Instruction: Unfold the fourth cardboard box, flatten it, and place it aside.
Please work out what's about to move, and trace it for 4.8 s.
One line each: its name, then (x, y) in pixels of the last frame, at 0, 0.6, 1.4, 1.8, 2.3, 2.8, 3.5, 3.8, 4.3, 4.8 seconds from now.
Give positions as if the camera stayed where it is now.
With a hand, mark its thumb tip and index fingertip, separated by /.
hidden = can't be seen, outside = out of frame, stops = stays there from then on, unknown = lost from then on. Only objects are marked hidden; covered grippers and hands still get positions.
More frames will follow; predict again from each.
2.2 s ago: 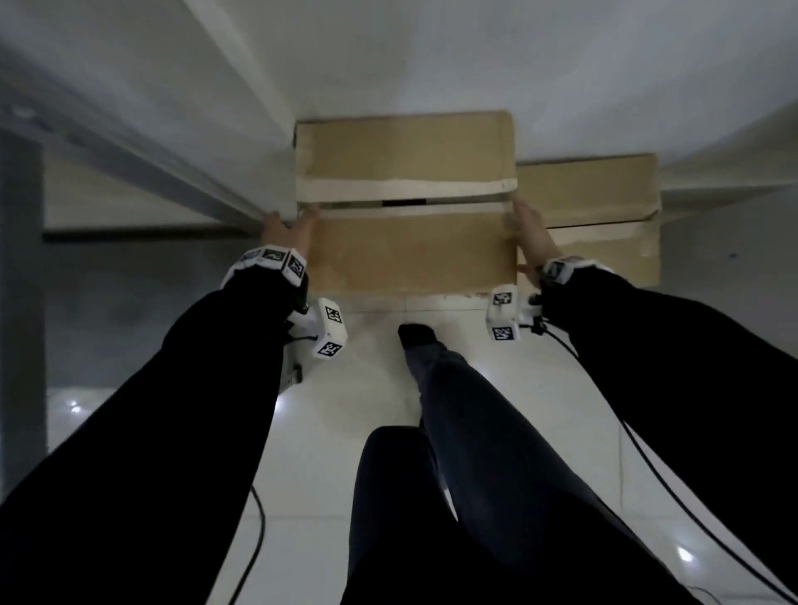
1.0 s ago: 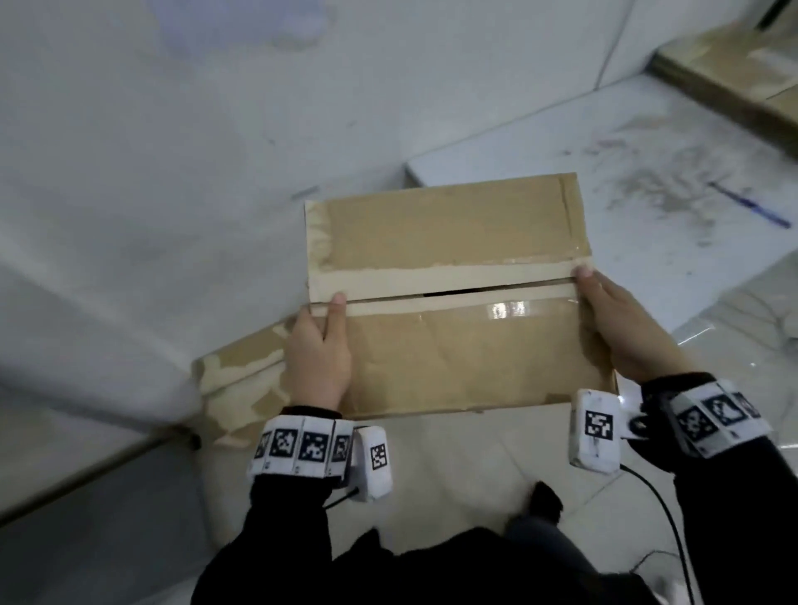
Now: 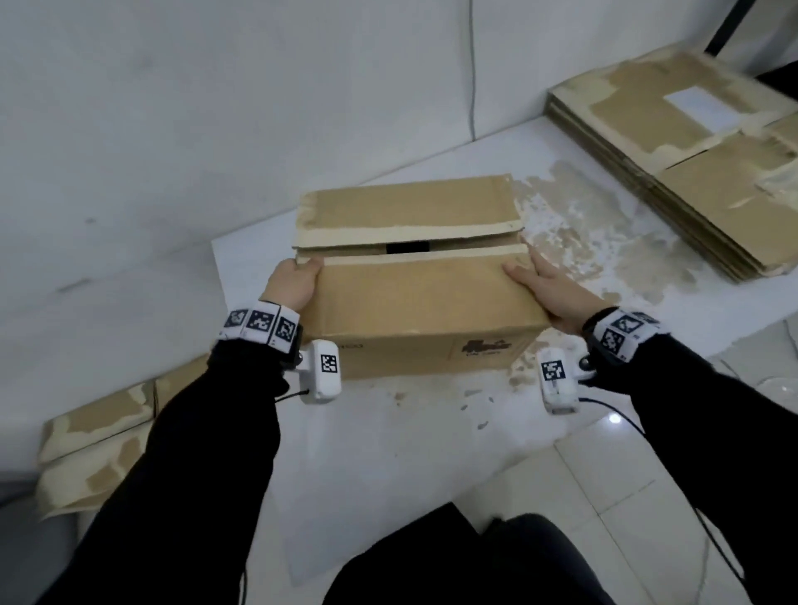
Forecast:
brown PICO cardboard box: (414, 272) (417, 255) (415, 266) (474, 202) (417, 300) (413, 307) (372, 329) (364, 332) (383, 314) (402, 309)
blue utility knife: (606, 322) (606, 322) (606, 322) (606, 322) (606, 322) (548, 249) (305, 271) (325, 270) (496, 314) (542, 334)
left hand: (319, 256)/(307, 271) (566, 272)/(501, 223) (483, 331)/(482, 269) (444, 305)/(434, 298) (415, 336)/(369, 324) (431, 361)/(383, 345) (326, 327)/(277, 298) (327, 330)/(273, 296) (329, 331)/(304, 285) (425, 329)/(409, 309)
right hand: (504, 261)/(507, 235) (542, 222)/(520, 234) (510, 258)/(501, 281) (545, 201)/(538, 166) (551, 288)/(547, 266) (555, 266)/(562, 259) (323, 259)/(317, 265) (338, 253)/(327, 261) (519, 307)/(476, 309) (557, 334)/(518, 313)

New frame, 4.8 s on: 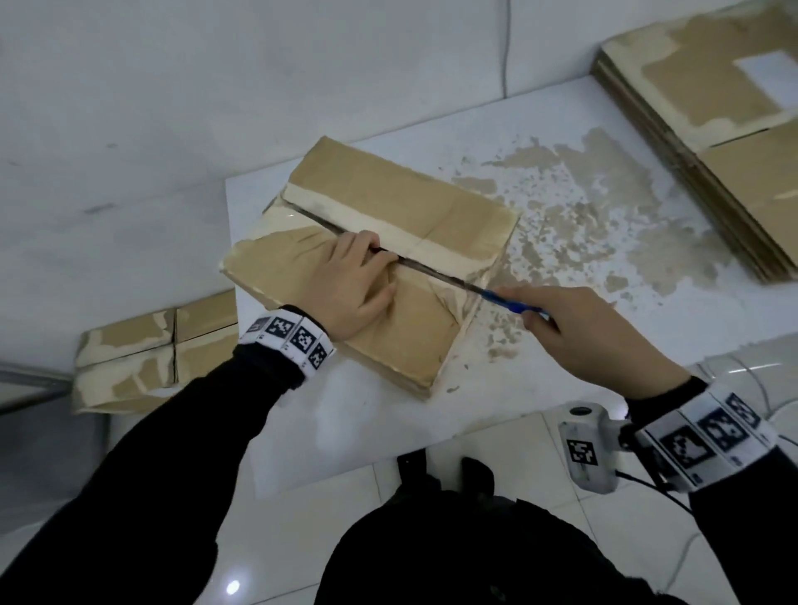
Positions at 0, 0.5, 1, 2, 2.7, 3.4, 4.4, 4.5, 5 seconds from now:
brown PICO cardboard box: (378, 262) (387, 262) (388, 263) (408, 264) (391, 242) (411, 280) (427, 281) (429, 281) (425, 275)
blue utility knife: (509, 303) (501, 293) (563, 301) (621, 235) (539, 194) (553, 262) (581, 281) (558, 287) (598, 270)
left hand: (395, 284)/(388, 264) (410, 275)/(384, 252) (414, 265)/(387, 262) (411, 236)/(399, 239) (402, 223)/(357, 223) (439, 331)/(433, 250) (436, 335)/(438, 255) (437, 337)/(441, 256) (467, 266)/(433, 263)
right hand: (525, 305)/(490, 280) (519, 295)/(484, 275) (553, 296)/(515, 274) (634, 255)/(618, 236) (539, 216)/(529, 205) (568, 261)/(537, 247) (598, 277)/(562, 272) (574, 280)/(538, 274) (594, 273)/(566, 256)

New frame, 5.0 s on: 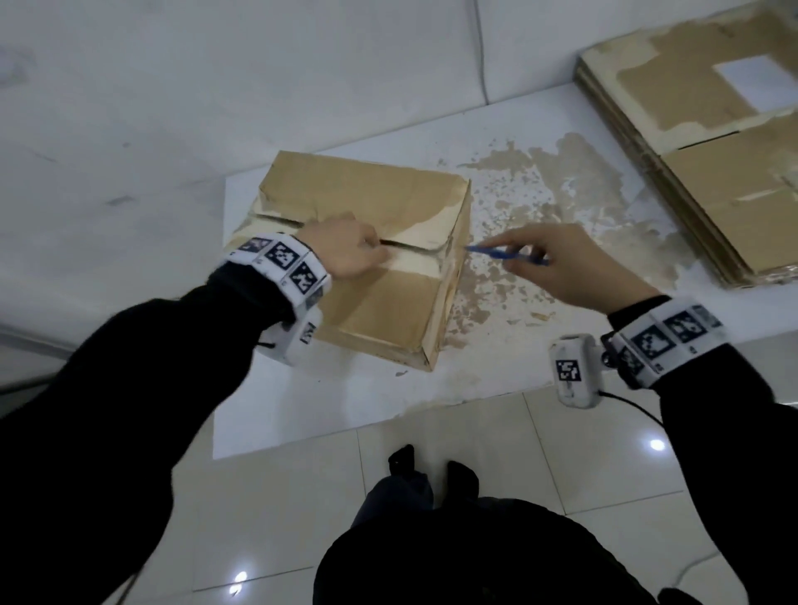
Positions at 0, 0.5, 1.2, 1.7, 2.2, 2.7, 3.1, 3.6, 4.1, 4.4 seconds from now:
brown PICO cardboard box: (359, 257) (355, 251) (348, 262) (352, 234) (331, 249) (310, 275) (330, 237) (347, 206) (308, 243) (289, 227)
blue utility knife: (501, 253) (465, 252) (554, 321) stops
left hand: (393, 249)/(373, 248) (396, 219)/(373, 233) (302, 298)/(321, 293) (338, 341)/(317, 327) (346, 334)/(324, 318) (217, 273)/(180, 258) (200, 217)/(207, 223) (399, 157)/(393, 81) (302, 242)/(313, 183) (301, 244)/(300, 191)
right hand: (506, 258)/(480, 241) (504, 262)/(472, 249) (458, 267)/(452, 264) (430, 140)/(437, 131) (337, 257)/(363, 262) (424, 260)/(477, 270) (445, 260)/(460, 238) (348, 314)/(401, 283) (453, 243)/(433, 236) (361, 139)/(350, 141)

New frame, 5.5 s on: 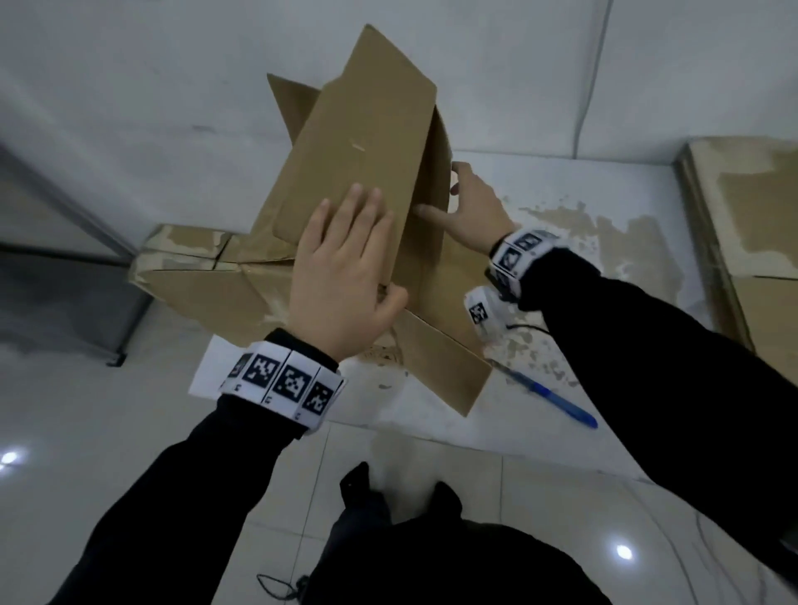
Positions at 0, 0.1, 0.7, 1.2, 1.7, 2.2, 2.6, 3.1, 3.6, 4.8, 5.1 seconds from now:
brown PICO cardboard box: (368, 231) (363, 231) (381, 225) (385, 270) (401, 281) (396, 298) (398, 297) (396, 291) (462, 246) (762, 314) (758, 305)
left hand: (392, 281)/(381, 223) (384, 289)/(374, 227) (425, 227)/(409, 184) (419, 300)/(418, 250) (312, 299)/(306, 264) (381, 225)/(380, 199) (360, 232)/(345, 203) (277, 237)/(275, 251) (337, 180)/(329, 197) (754, 267)/(721, 255) (780, 296)/(729, 256)
right hand: (417, 205)/(447, 172) (438, 189)/(446, 176) (498, 210)/(478, 208) (465, 303)/(489, 287) (423, 307)/(443, 285) (391, 225)/(402, 205) (415, 232)/(431, 209) (473, 264)/(480, 272) (608, 222)/(619, 201) outside outside

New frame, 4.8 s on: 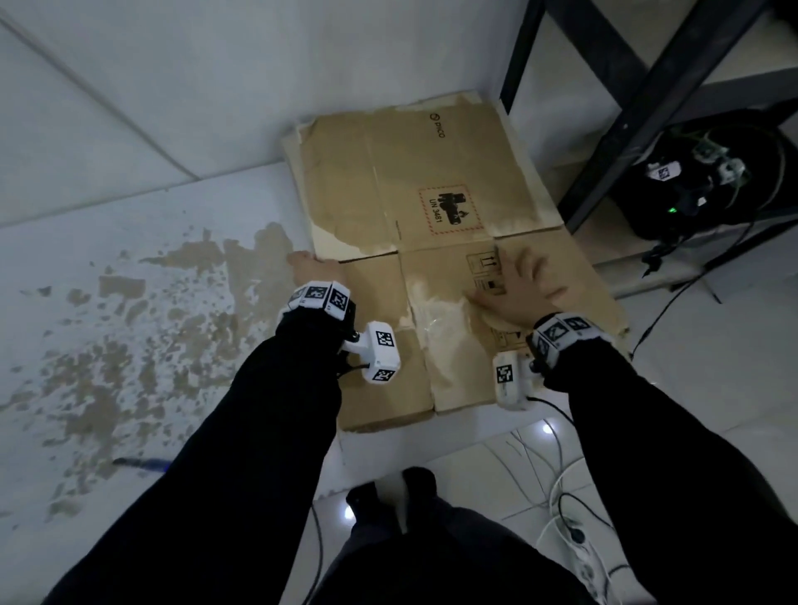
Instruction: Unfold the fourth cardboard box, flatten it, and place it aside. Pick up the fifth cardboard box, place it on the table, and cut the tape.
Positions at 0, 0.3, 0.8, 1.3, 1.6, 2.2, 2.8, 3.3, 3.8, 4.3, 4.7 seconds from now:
brown PICO cardboard box: (443, 256) (444, 251) (333, 249) stops
left hand: (320, 260)/(304, 254) (359, 275)/(315, 250) (286, 407)/(294, 406) outside outside outside outside outside outside outside outside
right hand: (465, 288)/(500, 249) (466, 282)/(496, 237) (384, 326)/(373, 321) outside outside outside outside (10, 377)/(39, 382) outside/(7, 400) outside outside

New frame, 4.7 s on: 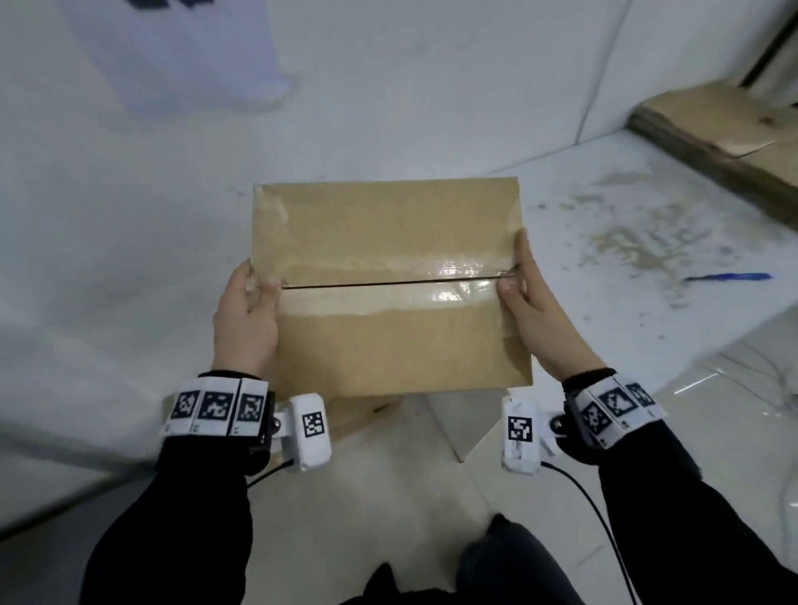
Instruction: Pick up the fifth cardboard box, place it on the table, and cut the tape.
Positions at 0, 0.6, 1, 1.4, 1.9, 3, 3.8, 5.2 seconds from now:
brown taped cardboard box: (393, 287) (634, 206) (620, 213) (653, 187) (674, 179) (648, 203) (613, 222) (622, 221)
blue utility knife: (731, 277) (731, 277) (731, 277) (731, 277) (731, 277) (712, 253) (551, 168) (592, 187)
left hand: (273, 274)/(268, 258) (555, 212)/(532, 204) (544, 202)/(513, 195) (736, 210)/(668, 182) (739, 203)/(715, 161) (648, 256)/(610, 246) (634, 249)/(570, 232) (636, 251)/(579, 224)
right hand: (501, 275)/(526, 226) (706, 181)/(701, 156) (689, 187)/(675, 182) (685, 228)/(666, 235) (709, 190)/(674, 205) (712, 264)/(717, 260) (560, 164)/(547, 169) (597, 182)/(586, 189)

